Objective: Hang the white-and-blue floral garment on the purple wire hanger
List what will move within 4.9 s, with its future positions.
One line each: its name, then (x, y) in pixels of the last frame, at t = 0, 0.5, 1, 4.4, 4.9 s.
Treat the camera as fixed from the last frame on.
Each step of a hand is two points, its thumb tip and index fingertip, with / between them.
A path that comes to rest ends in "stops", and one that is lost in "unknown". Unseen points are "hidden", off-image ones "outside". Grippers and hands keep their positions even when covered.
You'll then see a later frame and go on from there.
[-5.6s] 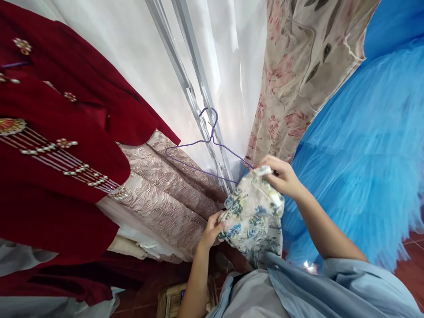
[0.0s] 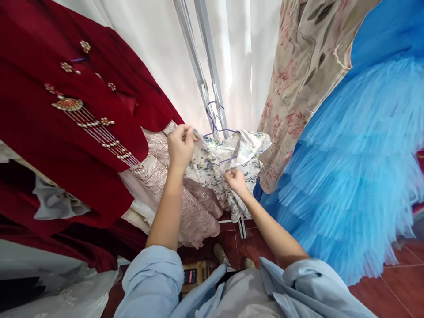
white-and-blue floral garment: (225, 168) (228, 179) (244, 180) (197, 217) (210, 196)
right hand: (225, 176)/(228, 180) (222, 196)/(223, 194) (223, 212)/(221, 204) (256, 230)/(254, 231) (260, 240)/(259, 242)

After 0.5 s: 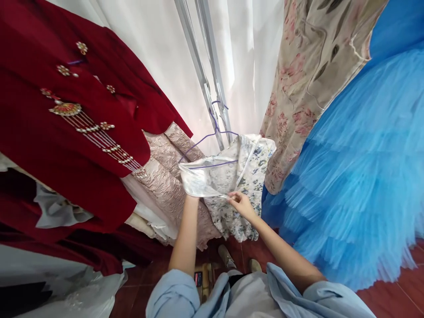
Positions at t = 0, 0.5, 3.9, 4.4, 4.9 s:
white-and-blue floral garment: (233, 181) (250, 181) (201, 220) (214, 199) (228, 177)
purple wire hanger: (217, 144) (217, 144) hidden hidden (224, 138)
right hand: (227, 199)/(228, 196) (229, 216)/(227, 208) (263, 232)/(261, 233) (267, 243)/(266, 245) (249, 215)/(247, 211)

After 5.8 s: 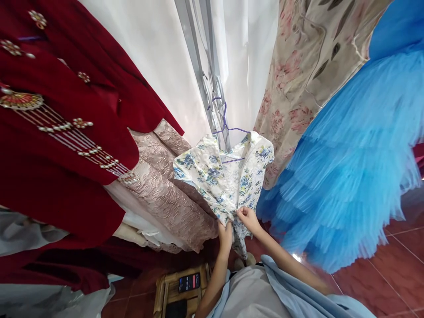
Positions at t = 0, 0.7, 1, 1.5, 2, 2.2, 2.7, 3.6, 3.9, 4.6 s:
white-and-blue floral garment: (225, 178) (223, 175) (224, 181) (230, 182) (233, 163) (227, 168) (233, 174) (244, 175) (254, 202) (254, 199)
left hand: (227, 221)/(223, 216) (236, 222)/(237, 226) (235, 222)/(235, 228) (217, 168)/(220, 161) (198, 127)/(200, 129) (156, 131)/(159, 137) (210, 161)/(196, 151) (201, 168)/(207, 169) (231, 184)/(230, 184) (224, 200)/(225, 202)
right hand: (235, 212)/(238, 217) (233, 202)/(236, 210) (223, 147)/(224, 154) (226, 141)/(229, 148) (229, 175)/(233, 181) (234, 196)/(237, 201) (229, 200)/(232, 205) (233, 200)/(235, 199) (231, 203)/(237, 191) (279, 158)/(281, 161)

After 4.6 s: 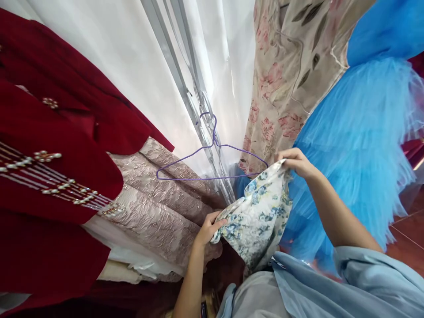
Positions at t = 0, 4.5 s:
white-and-blue floral garment: (257, 216) (221, 202)
right hand: (278, 169)/(280, 172) (216, 152)/(218, 160)

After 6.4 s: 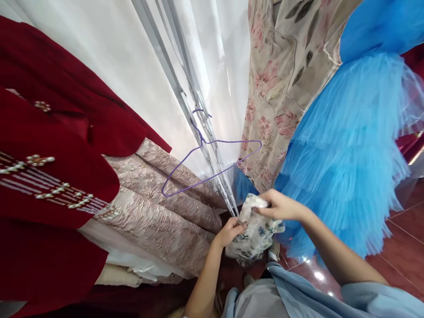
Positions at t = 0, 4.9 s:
white-and-blue floral garment: (253, 231) (216, 196)
left hand: (249, 227)/(250, 230) (187, 215)/(187, 214)
right hand: (254, 212)/(264, 215) (211, 160)/(216, 165)

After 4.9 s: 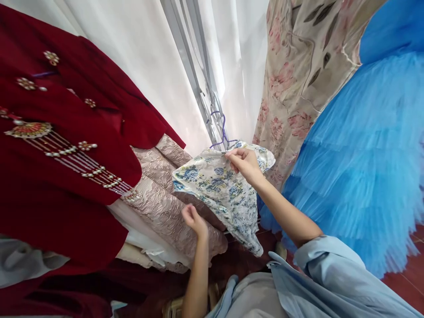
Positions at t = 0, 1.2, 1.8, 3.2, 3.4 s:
white-and-blue floral garment: (225, 187) (224, 201) (243, 254) (253, 199) (248, 187)
left hand: (197, 205)/(197, 204) (186, 176)/(192, 182) (243, 234)/(247, 227) (207, 167)/(202, 168) (201, 163)/(197, 166)
right hand: (224, 154)/(227, 160) (230, 214)/(230, 208) (245, 241)/(253, 246) (294, 177)/(293, 181) (283, 149)/(281, 151)

